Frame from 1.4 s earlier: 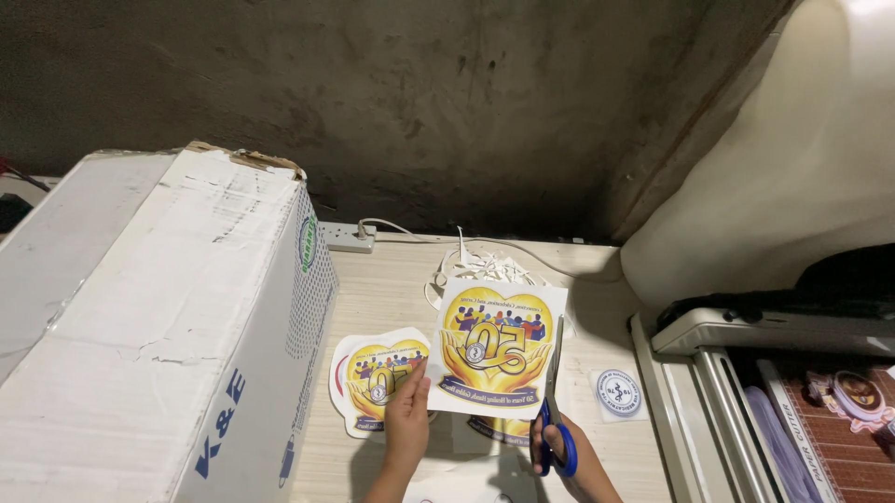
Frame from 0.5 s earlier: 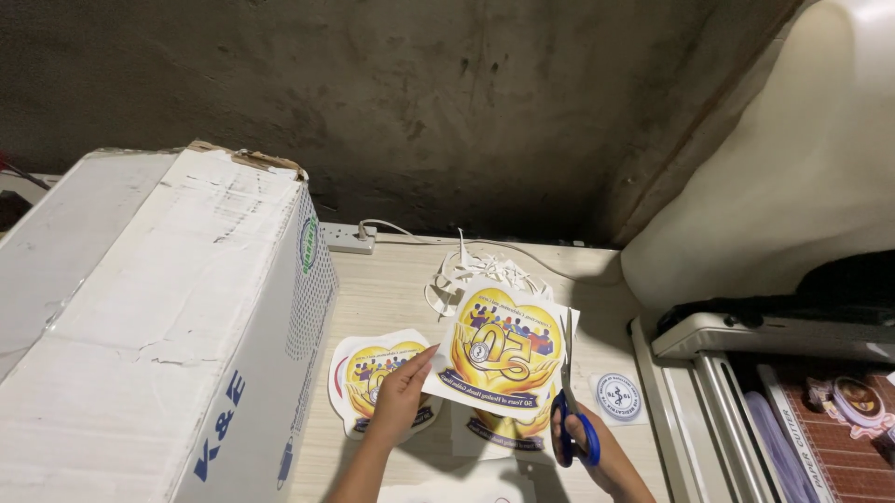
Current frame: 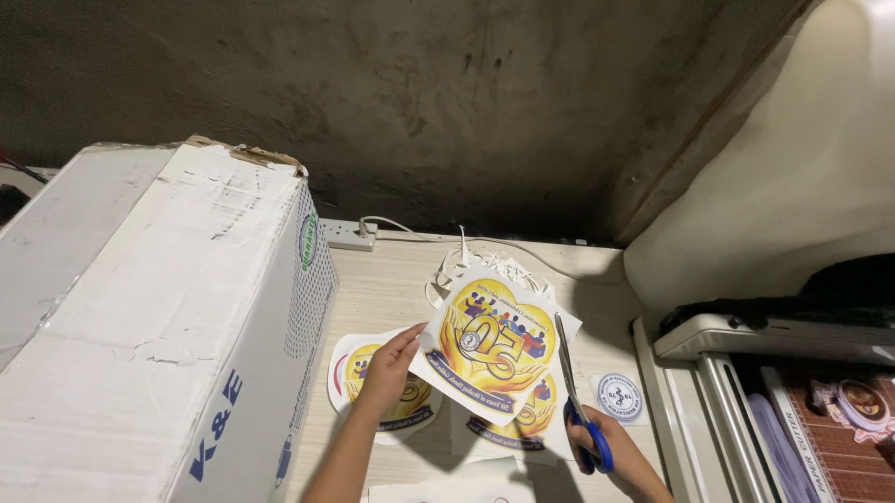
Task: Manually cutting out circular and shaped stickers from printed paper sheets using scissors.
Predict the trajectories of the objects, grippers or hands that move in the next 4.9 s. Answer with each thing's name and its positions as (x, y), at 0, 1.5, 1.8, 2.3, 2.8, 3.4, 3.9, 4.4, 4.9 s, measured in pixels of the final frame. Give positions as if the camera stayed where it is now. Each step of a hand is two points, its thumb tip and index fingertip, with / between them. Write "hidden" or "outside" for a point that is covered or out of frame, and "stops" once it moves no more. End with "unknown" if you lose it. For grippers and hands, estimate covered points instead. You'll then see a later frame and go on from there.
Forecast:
printed sheet with yellow heart 20 logo: (494, 344) (483, 333) (487, 336) (477, 334) (477, 337) (484, 344) (497, 353) stops
blue-handled scissors: (573, 402) (563, 417) (564, 411) (561, 421) (555, 427) (552, 420) (549, 415) (544, 414) (541, 416)
left hand: (418, 342)/(427, 325) (440, 372)/(449, 364) (446, 374)/(454, 369) (428, 361)/(435, 348) (419, 355)/(428, 355) (425, 357)/(434, 356) (434, 364)/(439, 370) (439, 368)/(446, 368) (441, 369)/(448, 370)
right hand: (567, 421)/(568, 432) (573, 444)/(556, 445) (568, 431)/(556, 442) (555, 444)/(558, 447) (561, 454)/(555, 455) (554, 449)/(548, 452) (568, 443)/(537, 441) (559, 428)/(531, 436) (548, 425)/(527, 436)

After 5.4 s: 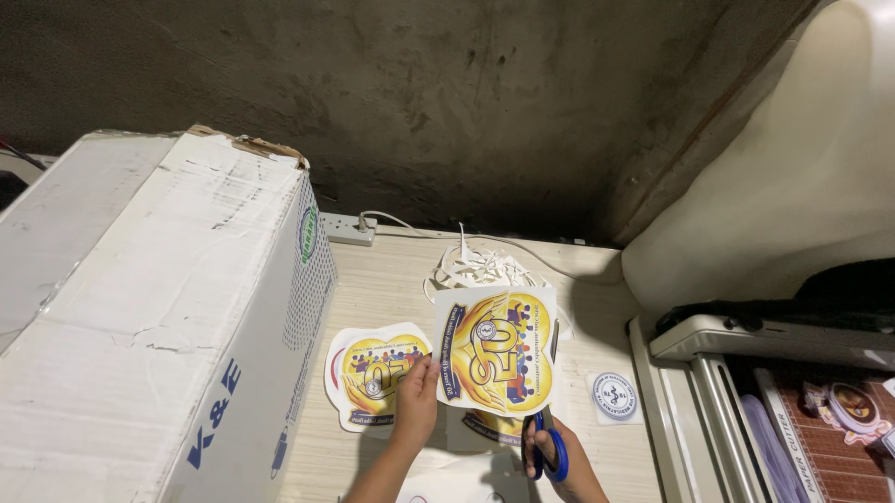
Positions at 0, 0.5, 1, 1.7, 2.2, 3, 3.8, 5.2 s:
printed sheet with yellow heart 20 logo: (495, 351) (499, 357) (490, 359) (477, 359) (475, 367) (457, 373) (461, 379) (488, 359)
blue-handled scissors: (541, 412) (555, 401) (555, 403) (553, 416) (561, 412) (563, 426) (558, 424) (555, 409)
left hand: (437, 364)/(444, 365) (437, 363)/(447, 360) (429, 358)/(439, 351) (412, 344)/(423, 341) (414, 344)/(426, 342) (406, 333)/(417, 328) (415, 332)/(424, 325) (439, 378)/(448, 381)
right hand: (540, 428)/(531, 436) (561, 416)/(538, 428) (552, 421)/(545, 433) (550, 443)/(552, 446) (564, 437)/(559, 443) (571, 467)/(569, 458) (564, 455)/(565, 454) (565, 436)/(549, 439)

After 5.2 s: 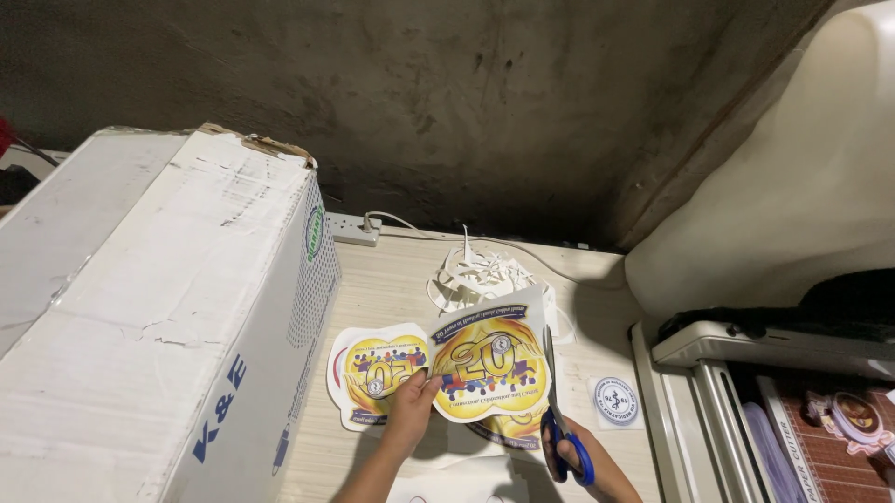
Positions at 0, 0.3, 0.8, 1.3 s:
printed sheet with yellow heart 20 logo: (488, 359) (484, 357) (472, 356) (468, 353)
left hand: (439, 378)/(448, 381) (433, 371)/(443, 365) (422, 358)/(432, 353) (417, 349)/(430, 357)
right hand: (564, 436)/(547, 440) (557, 439)/(553, 444) (550, 450)/(556, 450) (554, 452)/(547, 452)

